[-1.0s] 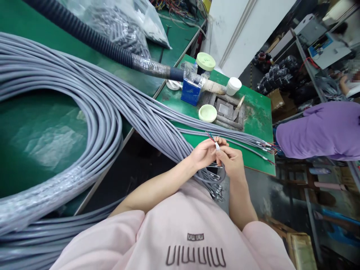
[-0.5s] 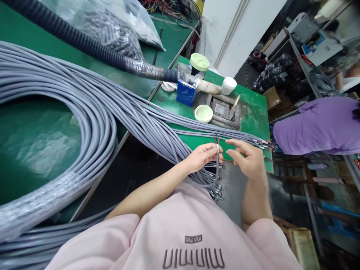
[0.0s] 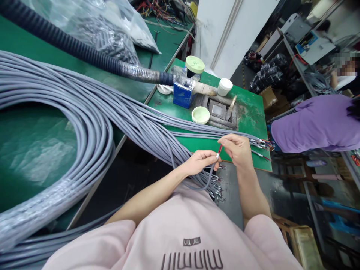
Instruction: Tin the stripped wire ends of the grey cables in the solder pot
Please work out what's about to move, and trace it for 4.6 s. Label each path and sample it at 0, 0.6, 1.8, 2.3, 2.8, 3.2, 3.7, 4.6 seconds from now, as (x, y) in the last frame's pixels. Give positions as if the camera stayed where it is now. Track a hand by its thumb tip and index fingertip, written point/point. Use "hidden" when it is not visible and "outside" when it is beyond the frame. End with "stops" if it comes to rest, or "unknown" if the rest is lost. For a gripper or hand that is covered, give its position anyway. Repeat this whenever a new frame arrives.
grey cable with stripped wire ends: (211, 175) (212, 175) (207, 168) (211, 172) (212, 173) (212, 172) (211, 174) (214, 170)
left hand: (219, 161)/(221, 165) (219, 161)/(221, 163) (216, 153)/(212, 154) (211, 148)/(215, 151) (215, 156)/(218, 158) (216, 156)/(218, 158) (213, 154)/(217, 157) (212, 145)/(216, 145)
right hand: (223, 138)/(221, 141) (217, 146)/(217, 151) (216, 145)/(212, 145) (222, 152)/(218, 149) (222, 143)/(219, 145) (220, 142)/(218, 145) (229, 146)/(226, 148) (216, 157)/(210, 151)

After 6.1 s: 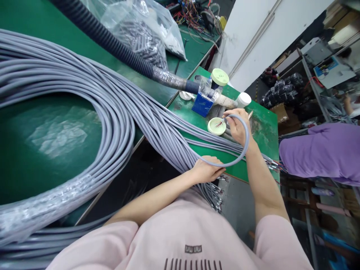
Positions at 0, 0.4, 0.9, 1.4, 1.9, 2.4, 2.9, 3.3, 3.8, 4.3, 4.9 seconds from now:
grey cable with stripped wire ends: (246, 147) (239, 144) (236, 145) (253, 135) (248, 133) (257, 141) (263, 178) (231, 198) (231, 198) (229, 190) (229, 188)
left hand: (225, 171)/(222, 170) (226, 170)/(222, 169) (225, 171)/(221, 169) (225, 171)/(223, 169) (225, 171)/(223, 170) (227, 179)/(226, 180) (212, 210)/(229, 216) (237, 167)/(232, 178) (238, 174)/(232, 182) (236, 178)/(226, 189) (237, 179)/(228, 190)
right hand: (227, 117)/(223, 115) (220, 119)/(217, 117) (221, 119)/(218, 118) (246, 112)/(243, 110) (242, 114)/(239, 112) (249, 118)/(246, 115) (257, 161)/(254, 154) (231, 190)/(222, 191) (237, 194)/(235, 189) (225, 191)/(227, 200) (224, 191)/(222, 199)

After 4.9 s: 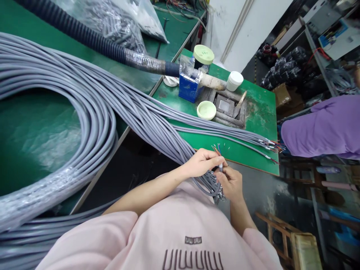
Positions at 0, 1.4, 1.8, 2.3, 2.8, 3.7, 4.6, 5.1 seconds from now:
grey cable with stripped wire ends: (220, 170) (217, 179) (221, 176) (225, 164) (225, 142) (231, 133) (231, 132) (232, 141)
left hand: (226, 159)/(219, 171) (220, 149)/(216, 151) (221, 156)/(220, 155) (216, 148)/(216, 144) (212, 145)/(213, 142) (212, 145)/(213, 144) stops
right hand: (217, 173)/(216, 181) (216, 167)/(209, 173) (221, 159)/(216, 166) (225, 138)/(224, 143) (211, 106)/(215, 112) (229, 101)/(232, 106) (232, 105)/(233, 109) (228, 119)/(234, 106)

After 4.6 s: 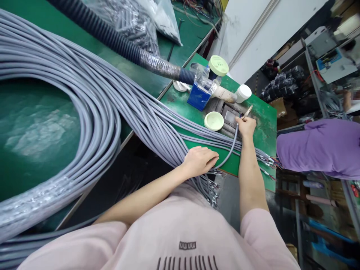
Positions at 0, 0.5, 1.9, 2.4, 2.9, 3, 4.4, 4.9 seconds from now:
grey cable with stripped wire ends: (233, 144) (237, 157) hidden hidden hidden hidden hidden hidden
grey cable with stripped wire ends: hidden hidden (252, 179) (230, 197) (231, 190) (231, 190) (245, 159) (241, 155)
left hand: (217, 159)/(217, 157) (217, 159)/(216, 157) (225, 179)/(224, 174) (238, 179)/(228, 180) (232, 167)/(226, 168) (232, 167)/(226, 168) (213, 150)/(214, 148) (214, 151)/(215, 149)
right hand: (238, 118)/(238, 122) (236, 135)/(243, 122) (250, 179)/(241, 172) (228, 188)/(220, 188) (226, 187)/(223, 180) (229, 187)/(232, 173) (227, 125)/(224, 120) (219, 122)/(216, 120)

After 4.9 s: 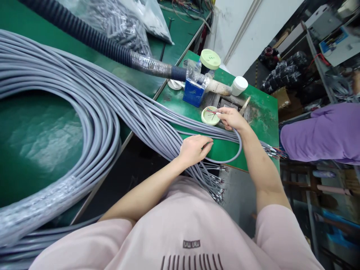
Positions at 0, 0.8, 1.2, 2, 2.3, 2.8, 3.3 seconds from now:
grey cable with stripped wire ends: (240, 146) (246, 138) (245, 138) (247, 138) (246, 138) (248, 139) (242, 173)
left hand: (212, 144)/(213, 143) (212, 145)/(213, 144) (212, 145)/(213, 144) (212, 145)/(212, 144) (212, 145)/(212, 144) (212, 145)/(213, 144) (223, 148)/(223, 147)
right hand: (215, 116)/(213, 114) (235, 111)/(234, 108) (234, 112)/(233, 109) (236, 113)/(234, 109) (235, 113)/(233, 109) (237, 112)/(235, 108) (238, 153)/(236, 143)

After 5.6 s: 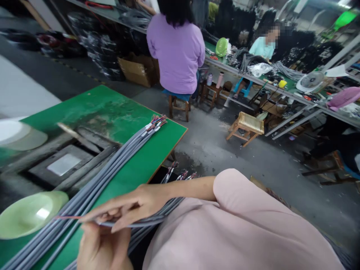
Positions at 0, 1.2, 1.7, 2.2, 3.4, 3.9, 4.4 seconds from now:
grey cable with stripped wire ends: (121, 224) (134, 209) (136, 211) (143, 231) (125, 238) (130, 233) (133, 222)
right hand: (114, 235)/(85, 225) (122, 203)/(118, 207) (115, 198)/(114, 198) (115, 167)/(123, 177) (83, 201)/(92, 205) (77, 204)/(94, 203) (86, 202)/(89, 201)

